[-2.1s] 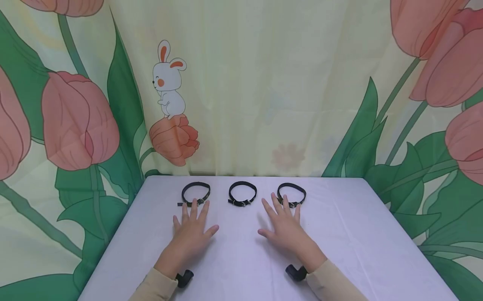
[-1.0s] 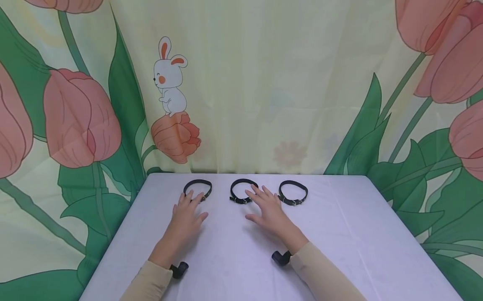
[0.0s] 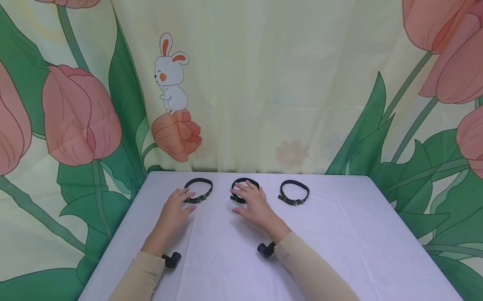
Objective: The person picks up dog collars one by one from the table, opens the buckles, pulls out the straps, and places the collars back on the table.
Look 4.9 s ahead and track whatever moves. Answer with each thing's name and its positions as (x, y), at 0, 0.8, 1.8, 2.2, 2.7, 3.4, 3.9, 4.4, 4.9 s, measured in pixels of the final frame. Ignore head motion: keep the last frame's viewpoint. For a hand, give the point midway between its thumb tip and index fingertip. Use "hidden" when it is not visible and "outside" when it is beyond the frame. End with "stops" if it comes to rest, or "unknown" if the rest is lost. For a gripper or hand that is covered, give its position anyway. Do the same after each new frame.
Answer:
right hand: (233, 200) (223, 197) (211, 196) (208, 196) (205, 198) (204, 199) (205, 200) (206, 197) (209, 194)

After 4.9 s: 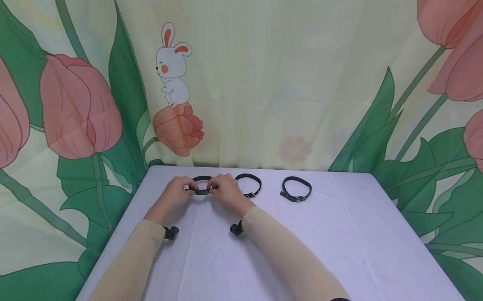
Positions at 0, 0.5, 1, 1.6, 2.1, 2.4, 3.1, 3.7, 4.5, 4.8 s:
black dog collar with metal buckle: (202, 186) (204, 184) (207, 185) (210, 188) (212, 191) (214, 193) (216, 196) stops
left hand: (197, 192) (199, 189) (202, 188) (209, 191) (210, 190) (212, 190) (216, 189) (221, 190) stops
right hand: (210, 191) (213, 188) (216, 186) (221, 187) stops

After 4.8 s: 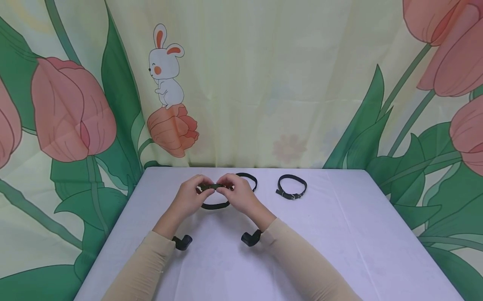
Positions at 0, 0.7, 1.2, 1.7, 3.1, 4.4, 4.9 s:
right hand: (219, 188) (222, 185) (221, 184) (223, 185) (223, 185) (229, 179) (228, 181)

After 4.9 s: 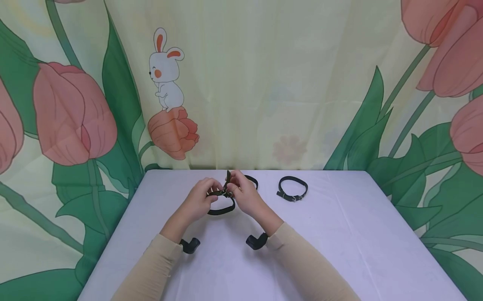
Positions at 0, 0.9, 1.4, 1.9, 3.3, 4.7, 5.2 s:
right hand: (228, 183) (229, 183) (229, 183) (230, 182) (231, 189) (242, 188) (239, 191)

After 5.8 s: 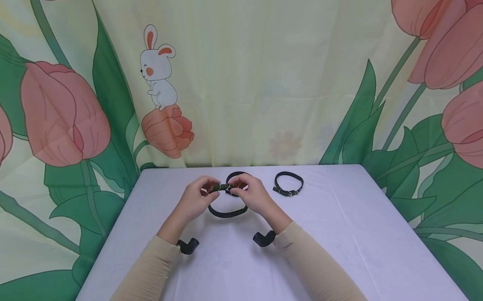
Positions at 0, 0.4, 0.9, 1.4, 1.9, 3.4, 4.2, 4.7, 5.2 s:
black dog collar with metal buckle: (227, 204) (229, 204) (230, 204) (232, 207) (235, 212) (236, 214) (238, 215) stops
left hand: (222, 189) (221, 190) (218, 189) (215, 187) (212, 188) (205, 191) (204, 193) (202, 195) (200, 196)
right hand: (231, 188) (236, 188) (243, 186) (250, 183) (258, 184) (271, 183) (275, 184) (280, 187) (282, 189)

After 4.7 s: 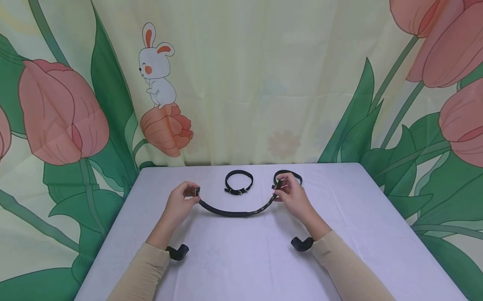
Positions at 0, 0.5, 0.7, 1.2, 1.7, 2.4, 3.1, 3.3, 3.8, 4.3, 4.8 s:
left hand: (201, 193) (199, 194) (199, 195) (196, 195) (193, 197) (190, 203) (187, 204) (186, 205) (186, 204) (186, 201) (184, 194)
right hand: (279, 186) (281, 188) (282, 188) (286, 191) (288, 195) (290, 200) (293, 201) (294, 200) (295, 196) (295, 193) (297, 187)

